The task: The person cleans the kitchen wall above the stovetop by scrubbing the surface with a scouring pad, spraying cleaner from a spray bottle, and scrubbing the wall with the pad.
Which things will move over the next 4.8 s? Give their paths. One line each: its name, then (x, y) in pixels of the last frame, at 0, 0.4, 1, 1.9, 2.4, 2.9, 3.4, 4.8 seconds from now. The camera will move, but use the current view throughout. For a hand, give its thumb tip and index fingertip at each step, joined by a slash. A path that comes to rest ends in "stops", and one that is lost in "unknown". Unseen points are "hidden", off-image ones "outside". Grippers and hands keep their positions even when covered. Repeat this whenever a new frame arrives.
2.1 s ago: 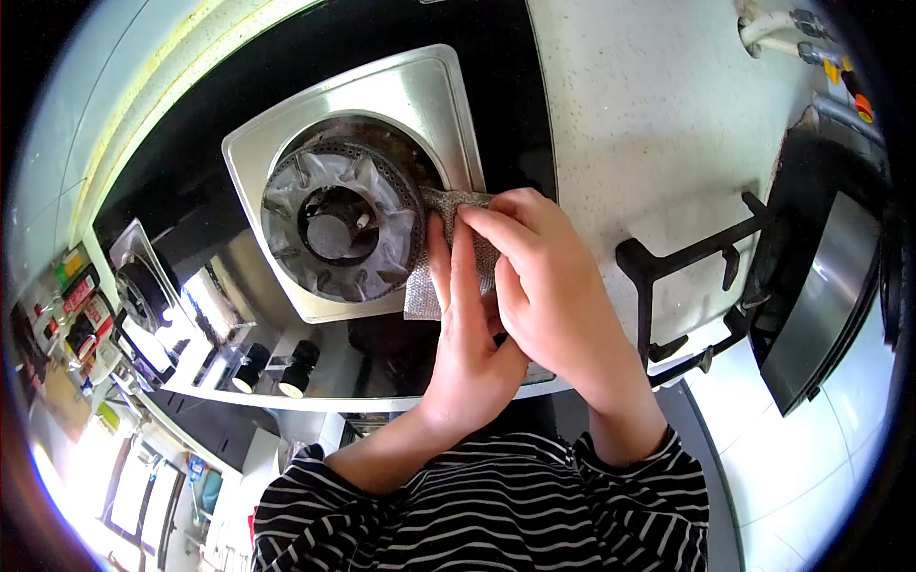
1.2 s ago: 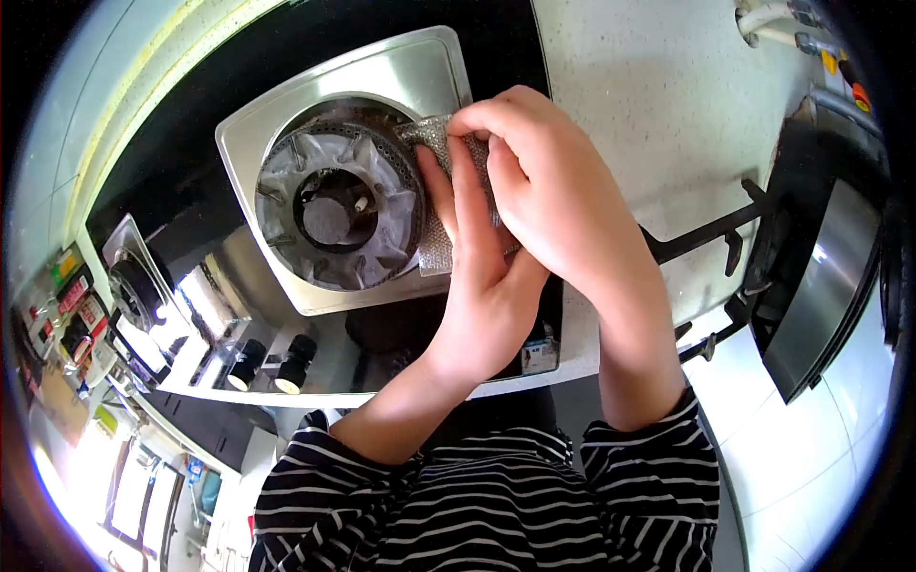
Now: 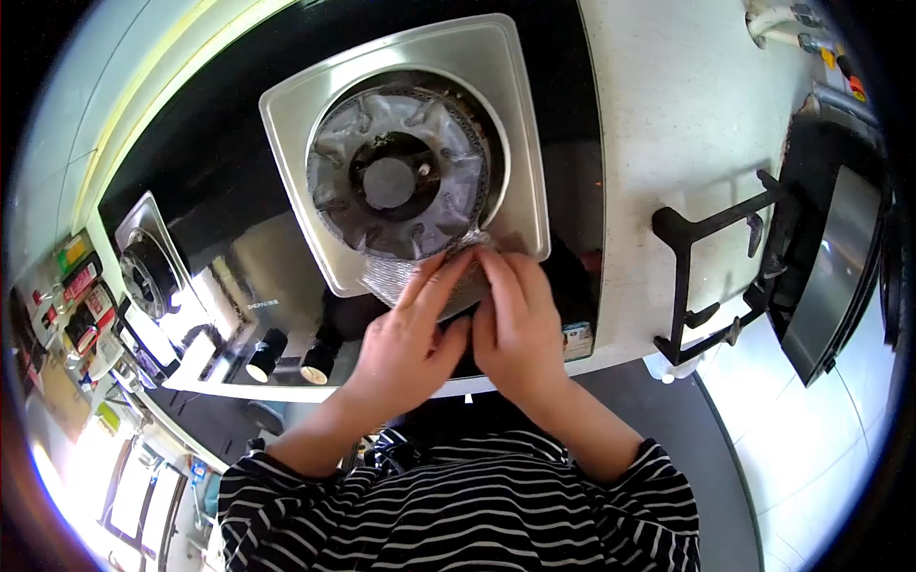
silver mesh scouring pad: (426, 277) (337, 270) (289, 251) (295, 268) (287, 274) (245, 275) outside outside
left hand: (458, 325)/(464, 255) (363, 301)/(379, 270) (313, 291)/(326, 257) (319, 302)/(335, 287) (265, 309)/(269, 279) (233, 287)/(223, 262) outside outside
right hand: (493, 298)/(485, 247) (410, 304)/(403, 272) (351, 300)/(338, 264) (362, 320)/(352, 295) (336, 318)/(316, 297) (288, 274)/(286, 266) outside outside

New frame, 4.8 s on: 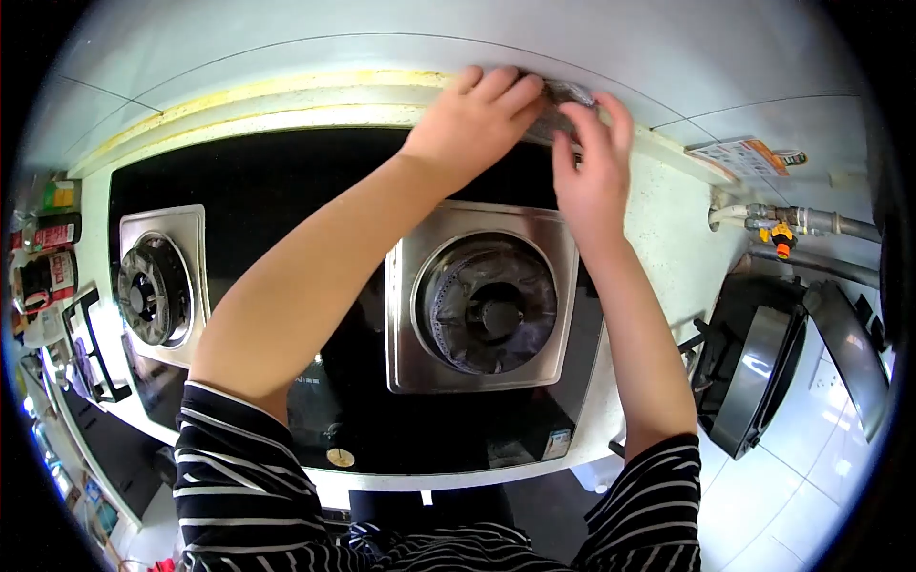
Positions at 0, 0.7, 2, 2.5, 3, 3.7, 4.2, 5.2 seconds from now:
silver mesh scouring pad: (551, 106) (449, 85) (404, 85) (569, 108) (465, 93) (585, 116) (615, 123) (624, 124)
left hand: (504, 123)/(536, 97) (430, 117)/(450, 85) (380, 111)/(400, 83) (541, 129)/(567, 113) (435, 109)/(473, 82) (550, 131)/(570, 113) (589, 141)/(610, 124) (593, 151)/(626, 133)
right hand: (563, 135)/(566, 107) (486, 111)/(481, 96) (426, 94)/(428, 87) (585, 125)/(584, 116) (488, 99)/(487, 96) (592, 125)/(591, 115) (628, 138)/(626, 126) (629, 141)/(603, 134)

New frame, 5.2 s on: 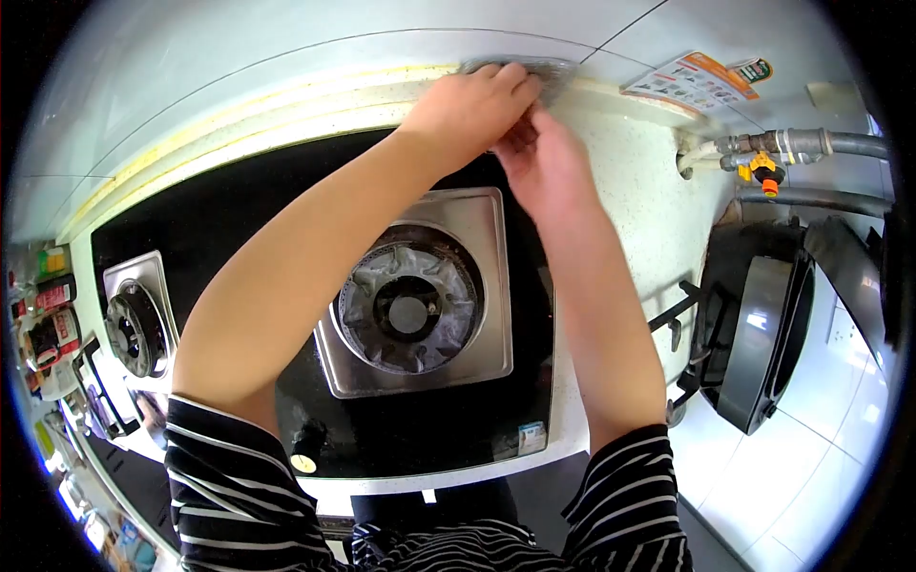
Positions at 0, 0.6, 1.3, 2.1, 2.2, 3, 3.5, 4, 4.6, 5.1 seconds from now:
silver mesh scouring pad: (527, 76) (472, 73) (560, 81) (556, 83) (540, 80) (479, 75) (355, 87) (436, 77) (271, 113) (247, 119)
left hand: (497, 115)/(531, 85) (427, 119)/(475, 80) (513, 116)/(566, 89) (511, 110)/(557, 86) (495, 106)/(541, 84) (433, 114)/(476, 82) (321, 127)/(353, 89) (399, 115)/(426, 87) (235, 150)/(251, 116) (213, 157)/(226, 128)
right hand: (535, 93)/(508, 94) (497, 69)/(480, 75) (583, 83)/(564, 80) (570, 77)/(545, 88) (559, 79)/(538, 82) (498, 68)/(488, 71) (363, 82)/(359, 83) (456, 66)/(442, 73) (266, 117)/(276, 109) (262, 97)/(260, 105)

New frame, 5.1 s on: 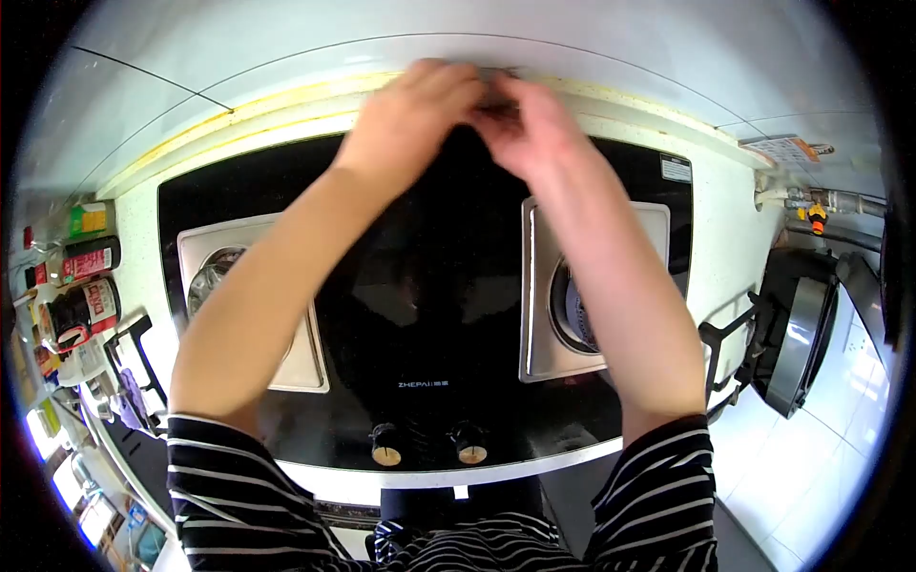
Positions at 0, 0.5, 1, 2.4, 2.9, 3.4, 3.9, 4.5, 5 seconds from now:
silver mesh scouring pad: (485, 86) (428, 88) (301, 104) (266, 114) (203, 138) (277, 109) (214, 132) (344, 93) (219, 130)
left hand: (437, 113)/(473, 88) (382, 111)/(420, 81) (259, 137)/(282, 108) (241, 158)/(252, 125) (182, 178)/(190, 150) (237, 163)/(257, 126) (184, 182)/(201, 145) (310, 156)/(320, 111) (195, 172)/(210, 142)
right hand: (497, 69)/(486, 76) (440, 70)/(432, 81) (310, 90)/(318, 96) (281, 95)/(287, 96) (214, 122)/(228, 113) (299, 90)/(301, 94) (225, 115)/(238, 110) (377, 75)/(382, 83) (239, 112)/(251, 97)

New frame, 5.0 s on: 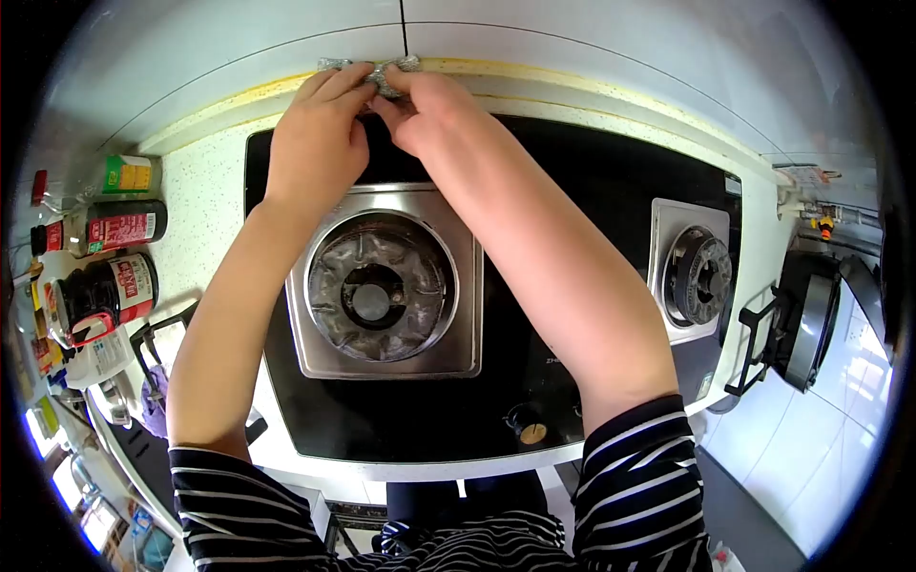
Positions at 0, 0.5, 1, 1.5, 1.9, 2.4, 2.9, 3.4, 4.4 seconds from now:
silver mesh scouring pad: (375, 77) (404, 73) (356, 82) (261, 93) (313, 81) (295, 85) (284, 90) (221, 121) (221, 116)
left hand: (348, 116)/(376, 86) (370, 125)/(393, 89) (321, 177)/(332, 128) (230, 179)/(233, 148) (214, 188)/(220, 155) (231, 180)/(230, 140) (221, 183)/(221, 145) (209, 166)/(203, 135) (219, 153)/(213, 122)
right hand: (394, 65)/(402, 54) (427, 60)/(423, 65) (352, 85)/(360, 55) (261, 121)/(243, 110) (310, 103)/(291, 93) (290, 107)/(277, 101) (282, 107)/(267, 105) (222, 128)/(212, 128) (222, 135)/(211, 133)

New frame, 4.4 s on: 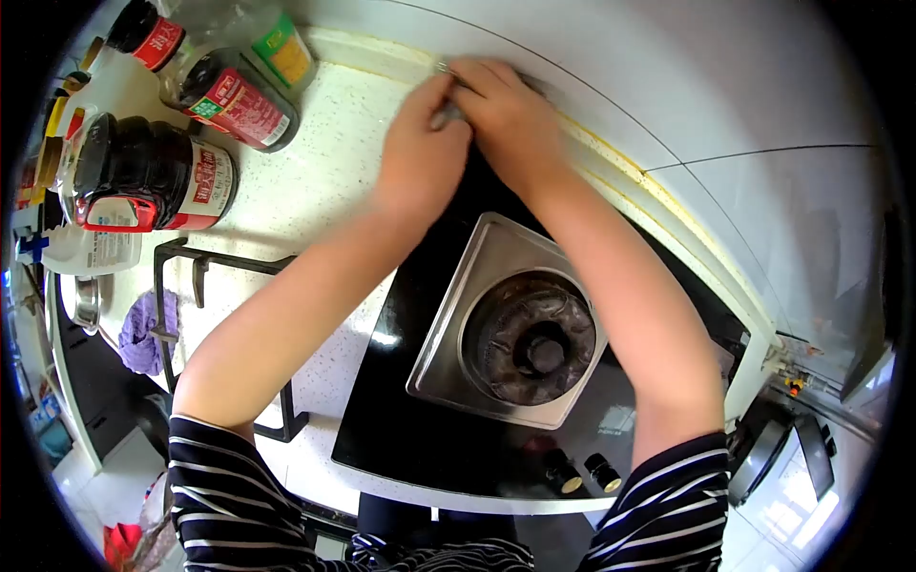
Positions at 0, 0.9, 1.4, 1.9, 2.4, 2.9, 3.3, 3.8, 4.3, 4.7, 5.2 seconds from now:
silver mesh scouring pad: (479, 89) (510, 93) (525, 102) (625, 164) (540, 108) (606, 166) (630, 184) (570, 152) (685, 225) (553, 156) (610, 203)
left hand: (454, 123)/(448, 81) (492, 117)/(504, 89) (517, 134)/(506, 95) (617, 198)/(616, 181) (535, 136)/(529, 101) (594, 191)/(586, 146) (618, 224)/(629, 160) (561, 178)/(574, 121) (674, 263)/(682, 209) (528, 199)/(549, 133) (587, 248)/(600, 212)
right hand: (469, 108)/(457, 95) (489, 122)/(473, 93) (509, 129)/(488, 104) (606, 187)/(594, 150) (511, 132)/(497, 106) (608, 181)/(602, 166) (628, 195)/(626, 178) (571, 156)/(574, 147) (676, 229)/(681, 217) (570, 161)/(556, 142) (618, 213)/(606, 191)

